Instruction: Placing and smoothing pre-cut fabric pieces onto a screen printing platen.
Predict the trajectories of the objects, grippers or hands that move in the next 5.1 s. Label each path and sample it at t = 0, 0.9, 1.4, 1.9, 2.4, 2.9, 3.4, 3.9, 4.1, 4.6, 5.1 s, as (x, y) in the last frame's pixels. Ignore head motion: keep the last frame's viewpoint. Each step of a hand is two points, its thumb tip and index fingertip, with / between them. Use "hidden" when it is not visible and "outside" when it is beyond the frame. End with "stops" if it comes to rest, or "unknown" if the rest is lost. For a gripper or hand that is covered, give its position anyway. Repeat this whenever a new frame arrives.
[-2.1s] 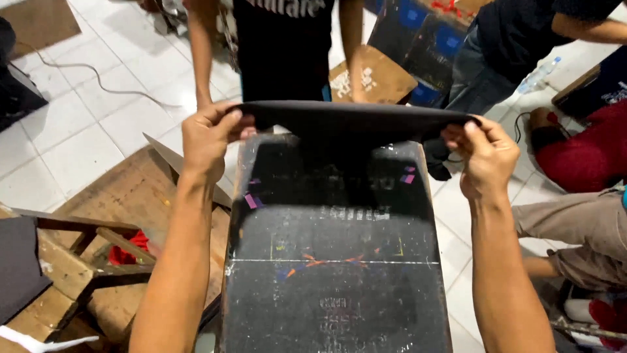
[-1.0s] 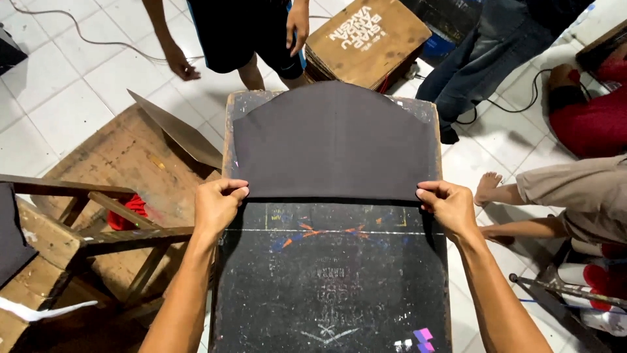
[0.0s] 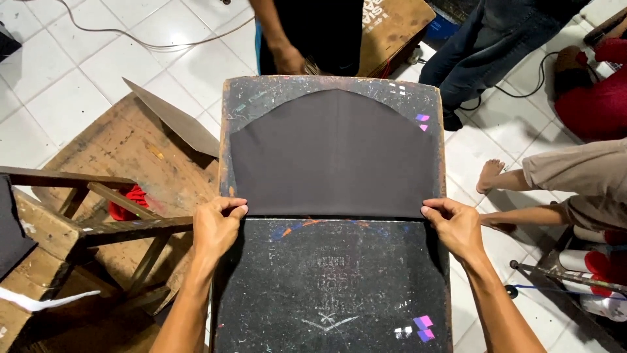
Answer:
left hand: (244, 210)/(245, 203) (247, 141)/(240, 135) (231, 142)/(229, 134) (242, 212)/(249, 201) (241, 213)/(245, 212) (237, 215)/(242, 215) (253, 223)/(252, 214) (314, 252)/(292, 209) (287, 242)/(248, 208) (327, 207)/(305, 169) (327, 188)/(300, 155)
right hand: (425, 211)/(425, 203) (427, 150)/(431, 142) (434, 148)/(442, 141) (423, 209)/(421, 200) (417, 220)/(418, 210) (428, 221)/(420, 217) (409, 223)/(407, 210) (332, 249)/(326, 212) (332, 249)/(330, 210) (342, 247)/(340, 210) (385, 190)/(392, 158)

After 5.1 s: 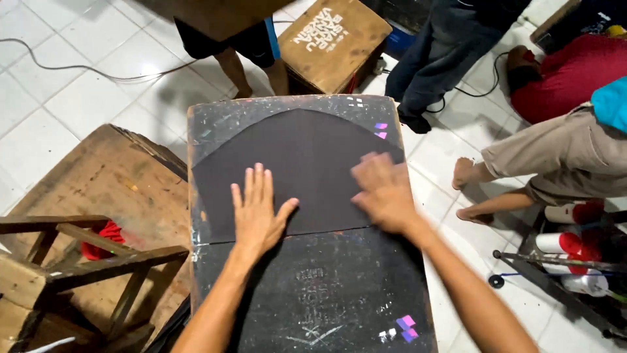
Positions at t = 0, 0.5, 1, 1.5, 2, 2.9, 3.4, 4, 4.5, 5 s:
dark grey fabric sleeve piece: (3, 250) (3, 250) (3, 250) (3, 250) (3, 250) (3, 250) outside outside outside outside
left hand: (299, 201)/(270, 172) (329, 195)/(302, 164) (324, 211)/(302, 179) (304, 156)/(286, 131) (269, 185)/(235, 162) outside outside outside outside outside
right hand: (356, 197)/(359, 166) (384, 185)/(383, 154) (332, 249)/(327, 214) (300, 171)/(296, 140) (286, 153)/(293, 119) outside outside outside outside outside

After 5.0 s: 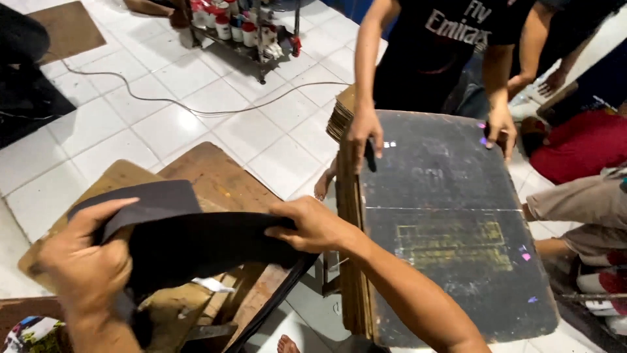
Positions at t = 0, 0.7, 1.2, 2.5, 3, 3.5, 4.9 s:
dark grey fabric sleeve piece: (191, 245) (438, 216) (462, 174) (453, 92) (425, 141) (426, 146) (436, 172)
left hand: (119, 237)/(130, 201) (313, 216)/(321, 199) (402, 132)/(394, 130) (396, 69)/(392, 66) (379, 149)/(373, 140) (377, 166)/(371, 163) (376, 210)/(376, 205)
right hand: (268, 234)/(282, 225) (598, 183)/(595, 179) (562, 132)/(560, 127) (531, 89)/(530, 84) (484, 148)/(489, 146) (489, 172)/(489, 167) (514, 211)/(511, 205)

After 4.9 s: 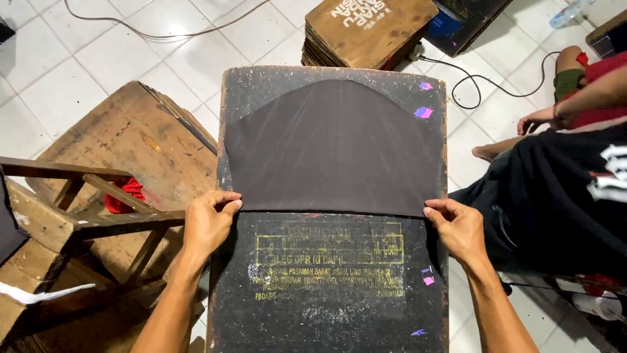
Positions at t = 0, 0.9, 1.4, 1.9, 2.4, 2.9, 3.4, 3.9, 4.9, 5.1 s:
left hand: (238, 205)/(240, 197) (241, 137)/(235, 133) (233, 140)/(230, 132) (226, 137)/(225, 128) (350, 240)/(347, 200) (328, 222)/(333, 207) (323, 209)/(320, 208) (318, 210)/(315, 208) (238, 208)/(241, 204) (238, 207)/(239, 206)
right hand: (428, 212)/(428, 203) (429, 146)/(434, 135) (440, 148)/(443, 141) (441, 147)/(446, 146) (357, 233)/(352, 198) (402, 222)/(396, 205) (429, 214)/(420, 212) (431, 214)/(422, 214) (294, 212)/(293, 210) (295, 209)/(293, 210)

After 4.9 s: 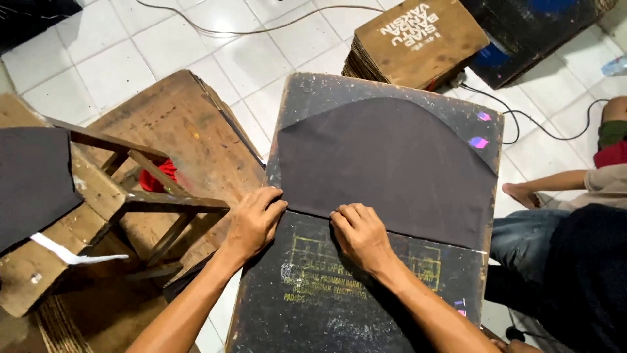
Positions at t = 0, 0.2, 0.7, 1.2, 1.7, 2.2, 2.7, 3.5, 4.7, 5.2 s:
dark grey fabric sleeve piece: (29, 184) (29, 184) (29, 184) (29, 184) (29, 184) (29, 184) (29, 184) (29, 184) (29, 184) outside
left hand: (281, 207)/(284, 203) (281, 205)/(283, 204) (284, 209)/(282, 206) (369, 183)/(351, 148) (385, 176)/(360, 140) (364, 161)/(332, 127) (373, 160)/(338, 129) (446, 241)/(421, 186) (186, 268)/(179, 247) (41, 211)/(22, 214)
right hand: (336, 219)/(335, 217) (337, 217)/(335, 218) (335, 219)/(333, 219) (370, 221)/(370, 201) (419, 201)/(429, 171) (429, 205)/(443, 175) (315, 238)/(321, 205) (433, 209)/(430, 183) (379, 195)/(388, 162) (187, 250)/(160, 218)

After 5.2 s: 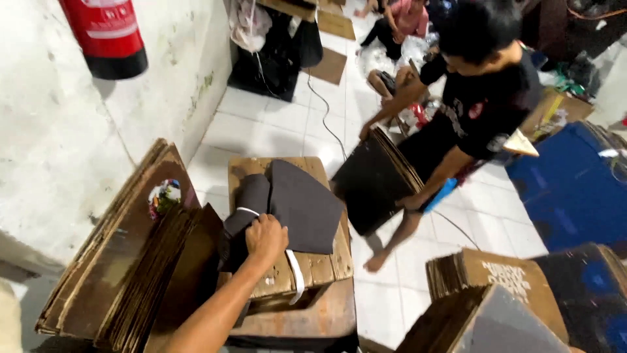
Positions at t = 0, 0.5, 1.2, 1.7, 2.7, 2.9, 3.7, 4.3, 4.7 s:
dark grey fabric sleeve piece: (304, 208) (297, 192) (301, 193) (304, 196) (376, 291) outside outside outside outside
left hand: (285, 229)/(270, 220) (284, 217)/(276, 208) (278, 211)/(258, 188) (286, 276)/(288, 278) (277, 262)/(298, 250) (250, 293)/(277, 285) outside outside outside
right hand: outside/(412, 319) (335, 216)/(341, 173) (311, 236)/(307, 236) (337, 201)/(334, 196) (407, 312)/(410, 312) outside outside outside outside

